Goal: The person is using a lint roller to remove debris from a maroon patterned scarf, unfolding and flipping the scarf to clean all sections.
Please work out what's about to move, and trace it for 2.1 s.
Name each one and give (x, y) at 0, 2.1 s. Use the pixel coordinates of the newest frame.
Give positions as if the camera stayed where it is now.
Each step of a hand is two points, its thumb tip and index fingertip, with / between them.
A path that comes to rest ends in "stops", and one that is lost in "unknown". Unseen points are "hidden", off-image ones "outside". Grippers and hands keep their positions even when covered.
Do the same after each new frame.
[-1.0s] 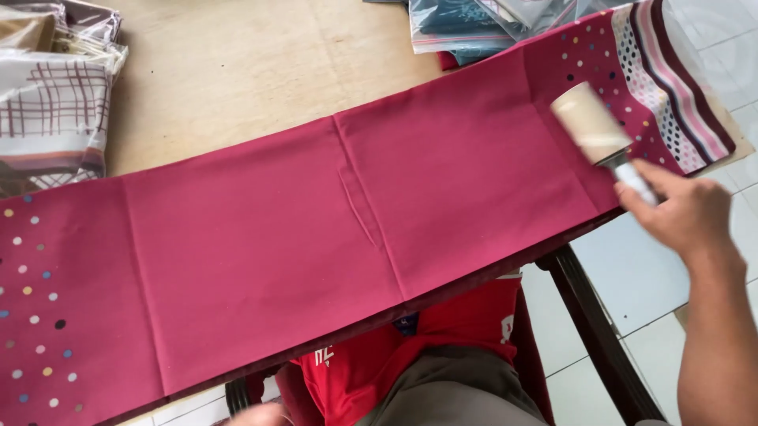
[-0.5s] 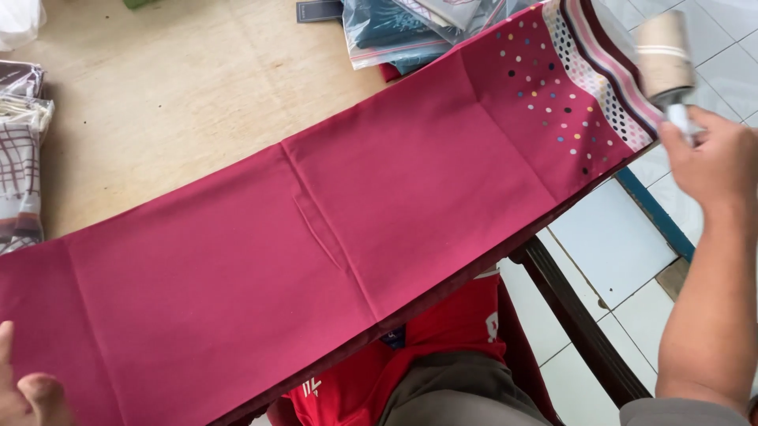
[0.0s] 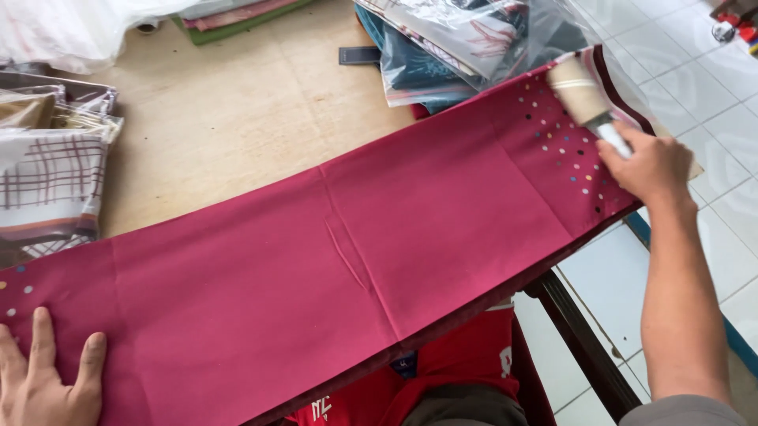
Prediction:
lint roller with white handle: (584, 102) (628, 153)
left hand: (98, 337)/(34, 309) (123, 358)/(106, 329)
right hand: (605, 144)/(612, 123) (645, 198)/(653, 188)

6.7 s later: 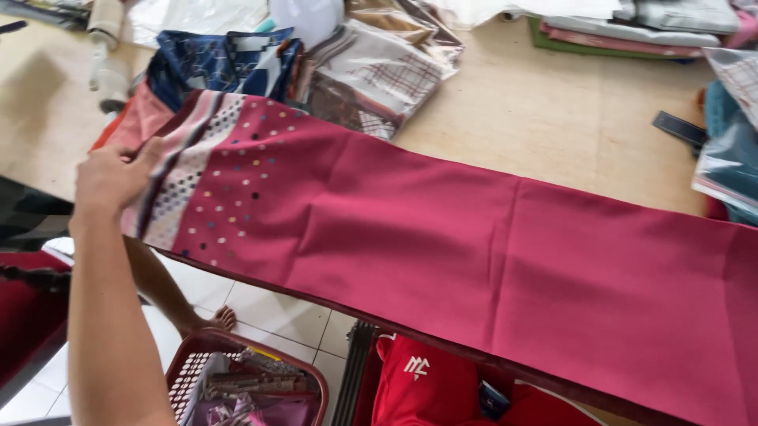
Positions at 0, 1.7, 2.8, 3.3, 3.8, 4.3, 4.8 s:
maroon patterned scarf: (497, 266) (663, 261) (659, 323) (648, 323) (649, 317) (594, 293) (583, 306)
left hand: (165, 138)/(145, 167) outside (561, 206)/(553, 173) (544, 191)/(534, 164) (495, 181)/(513, 168) (452, 158)/(432, 145) (425, 277)/(406, 250)
right hand: (645, 186)/(651, 183) outside outside outside outside outside outside

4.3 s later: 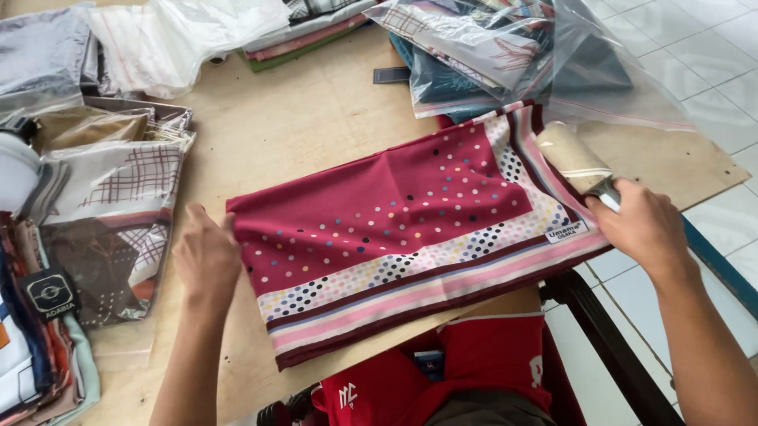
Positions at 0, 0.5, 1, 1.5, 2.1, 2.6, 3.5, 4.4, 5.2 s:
maroon patterned scarf: (415, 237) (414, 252) (414, 265) (398, 254) (387, 256) stops
lint roller with white handle: (579, 166) (584, 171) (561, 86) (513, 52) (413, 200) (429, 207) (613, 182) (461, 286) (596, 198)
left hand: (231, 216)/(207, 217) (277, 332)/(245, 322) (254, 238)/(234, 213) (230, 212)/(220, 220) (380, 257)/(364, 204) (383, 267)/(350, 203) (388, 269)/(349, 199) stops
right hand: (591, 200)/(611, 205) (592, 211)/(604, 217) (545, 146)/(556, 132) (497, 104)/(518, 94) (433, 237)/(449, 218) (455, 244)/(476, 229) (605, 218)/(631, 232) (497, 321)/(522, 314) (600, 237)/(625, 253)

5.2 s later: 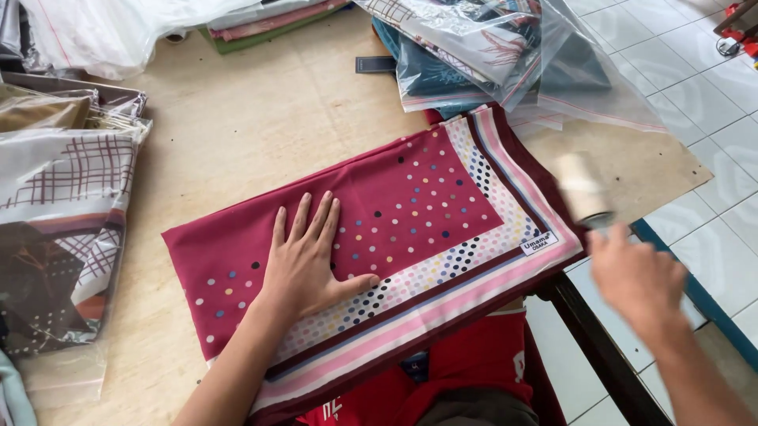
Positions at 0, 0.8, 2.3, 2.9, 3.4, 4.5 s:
lint roller with white handle: (585, 196) (481, 175) (522, 143) (561, 159) (576, 189) (580, 226)
right hand: (590, 236)/(612, 251) (503, 229)/(527, 226) (519, 186)/(545, 184) (559, 194)/(578, 216) (573, 226)/(592, 247) (589, 268)/(606, 297)

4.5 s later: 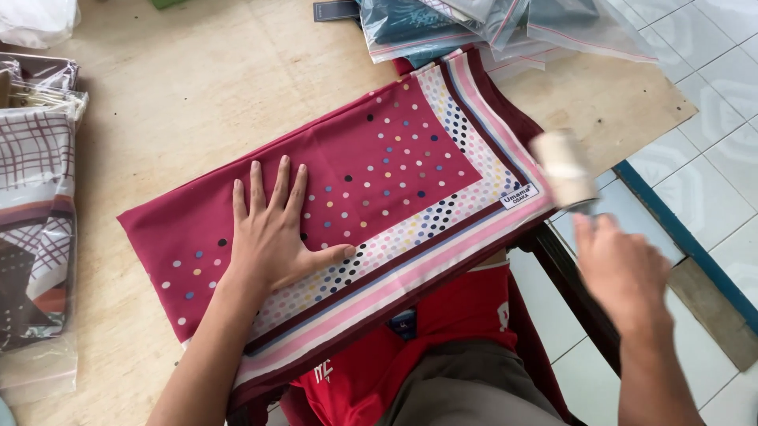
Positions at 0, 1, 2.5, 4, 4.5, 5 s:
lint roller with white handle: (566, 178) (385, 197) (322, 189) (117, 262) (210, 275) (323, 250)
right hand: (575, 220)/(592, 248) (422, 227)/(448, 226) (349, 222)/(342, 258) (337, 147)/(316, 114) stops

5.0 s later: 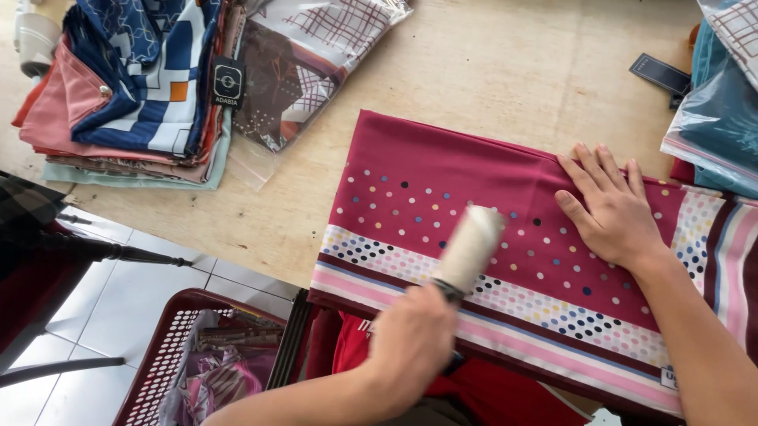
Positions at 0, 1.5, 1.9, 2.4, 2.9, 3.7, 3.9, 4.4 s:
lint roller with white handle: (465, 258) (311, 262) (461, 291) (370, 240) (333, 189) (450, 171) (407, 160) (439, 184)
left hand: (447, 302)/(425, 308) (330, 309)/(308, 335) (445, 336)/(416, 343) (371, 305)/(350, 312) (348, 233)/(333, 257) (425, 216)/(410, 222) (404, 201)/(391, 219) (427, 223)/(406, 240)

